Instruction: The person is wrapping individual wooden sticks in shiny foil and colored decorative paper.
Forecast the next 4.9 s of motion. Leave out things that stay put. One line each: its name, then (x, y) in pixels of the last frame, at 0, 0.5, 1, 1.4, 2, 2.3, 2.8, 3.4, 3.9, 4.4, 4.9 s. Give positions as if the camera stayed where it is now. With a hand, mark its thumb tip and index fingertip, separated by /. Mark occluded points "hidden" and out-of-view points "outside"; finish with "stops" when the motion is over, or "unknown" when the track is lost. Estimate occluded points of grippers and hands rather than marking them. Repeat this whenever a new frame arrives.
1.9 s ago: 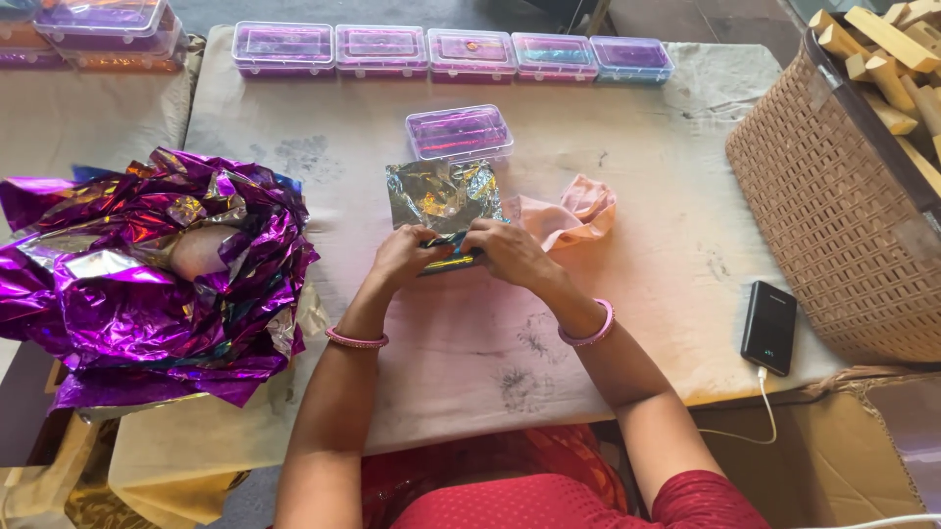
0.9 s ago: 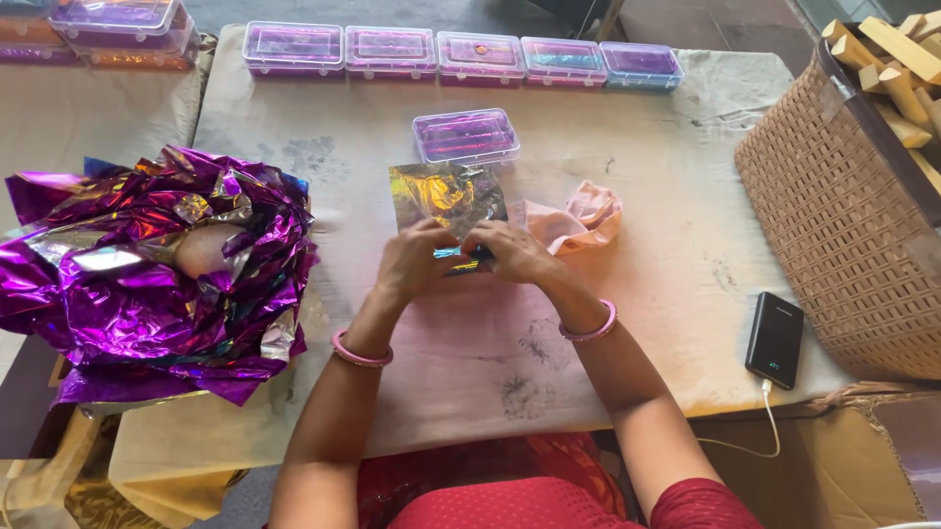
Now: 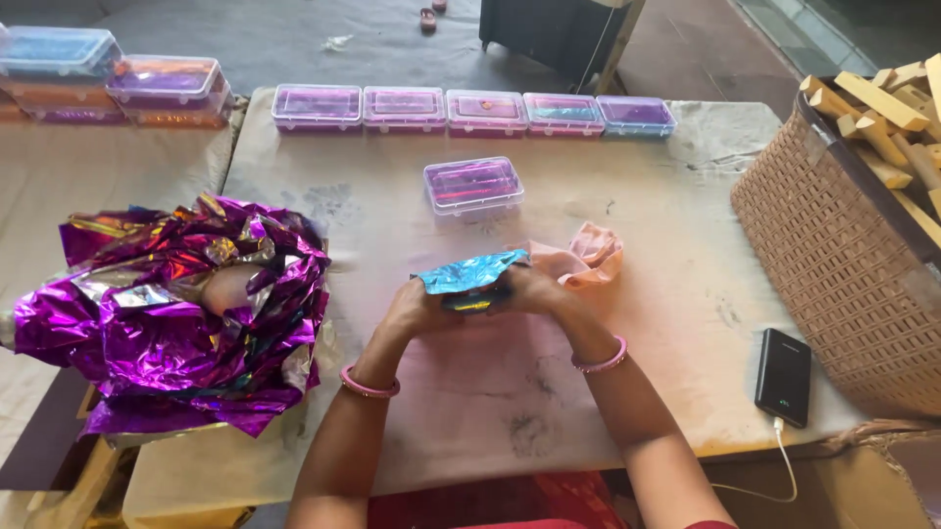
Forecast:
left hand: (461, 318)/(463, 283) (461, 314)/(455, 284) (453, 317)/(454, 284) (453, 309)/(452, 281) (455, 298)/(449, 286) (456, 312)/(450, 291) (455, 306)/(451, 287) (452, 294)/(446, 287) (452, 289)/(443, 282) (465, 288)/(450, 276) (464, 292)/(454, 288)
right hand: (492, 313)/(485, 287) (492, 306)/(486, 282) (491, 308)/(485, 281) (489, 300)/(490, 282) (489, 292)/(490, 282) (491, 287)/(493, 272) (488, 276)/(490, 265) (490, 277)/(495, 270) (487, 279)/(490, 274) (483, 286)/(486, 282) (489, 274)/(500, 256)

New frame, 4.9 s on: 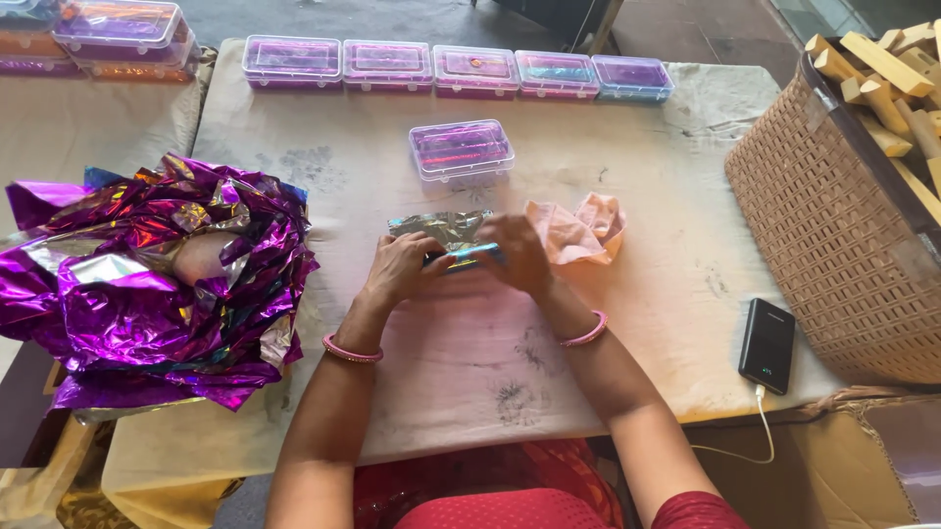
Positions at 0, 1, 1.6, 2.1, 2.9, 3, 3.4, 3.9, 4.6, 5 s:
blue and silver foil wrapper around a stick: (453, 244) (458, 246) (458, 255) (462, 243) (455, 232) (454, 230) (454, 227) (452, 218) stops
left hand: (453, 261)/(442, 257) (453, 265)/(446, 245) (451, 263)/(441, 249) (448, 254)/(445, 242) (433, 229)/(436, 227) (434, 227)/(437, 223) (438, 224)/(438, 220) (458, 239)/(443, 199) (445, 229)/(438, 211) (438, 227)/(437, 208)
right hand: (479, 242)/(490, 224) (475, 258)/(472, 236) (473, 265)/(475, 243) (471, 253)/(475, 229) (467, 252)/(470, 218) (470, 249)/(471, 220) (470, 237)/(466, 213) (472, 227)/(470, 205) (467, 225)/(463, 192) (466, 234)/(455, 214)

